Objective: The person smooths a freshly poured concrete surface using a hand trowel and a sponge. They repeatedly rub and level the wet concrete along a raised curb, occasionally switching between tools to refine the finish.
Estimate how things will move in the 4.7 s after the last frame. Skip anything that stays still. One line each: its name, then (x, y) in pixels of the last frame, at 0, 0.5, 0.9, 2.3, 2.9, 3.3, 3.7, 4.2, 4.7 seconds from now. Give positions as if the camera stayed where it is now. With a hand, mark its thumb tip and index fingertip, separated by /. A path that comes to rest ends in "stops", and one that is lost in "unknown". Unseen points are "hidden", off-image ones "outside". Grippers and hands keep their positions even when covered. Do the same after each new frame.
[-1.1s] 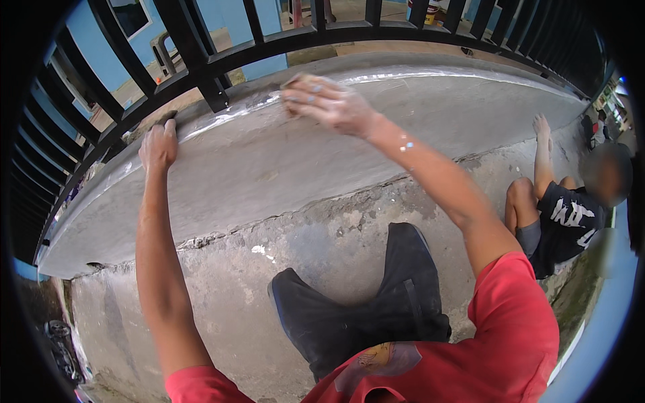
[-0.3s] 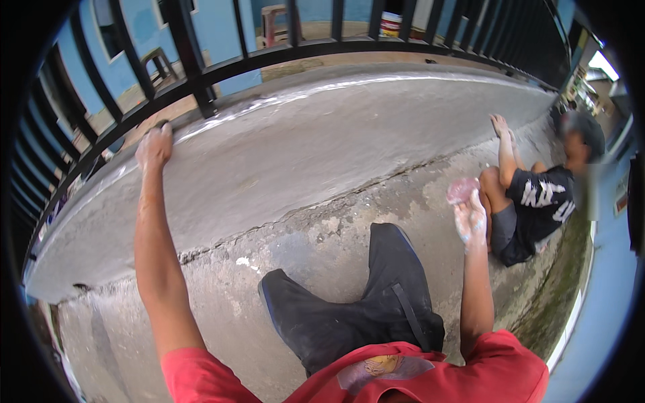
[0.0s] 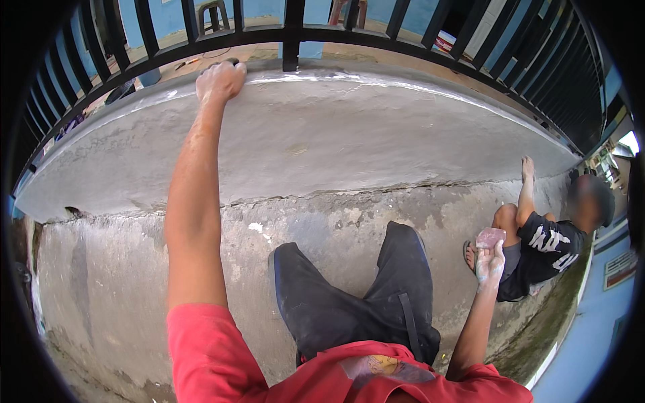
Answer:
small pink sponge: (490, 238) (468, 204) (413, 82) (378, 76) (364, 90) (327, 93) (301, 84) (246, 82) (200, 91)
right hand: (502, 240)/(496, 231) (477, 202)/(474, 192) (417, 94)/(417, 85) (392, 85)/(391, 79) (355, 89)/(348, 75) (323, 96)/(307, 87) (293, 94)/(278, 87) (251, 90)/(233, 86) (220, 93)/(200, 92)

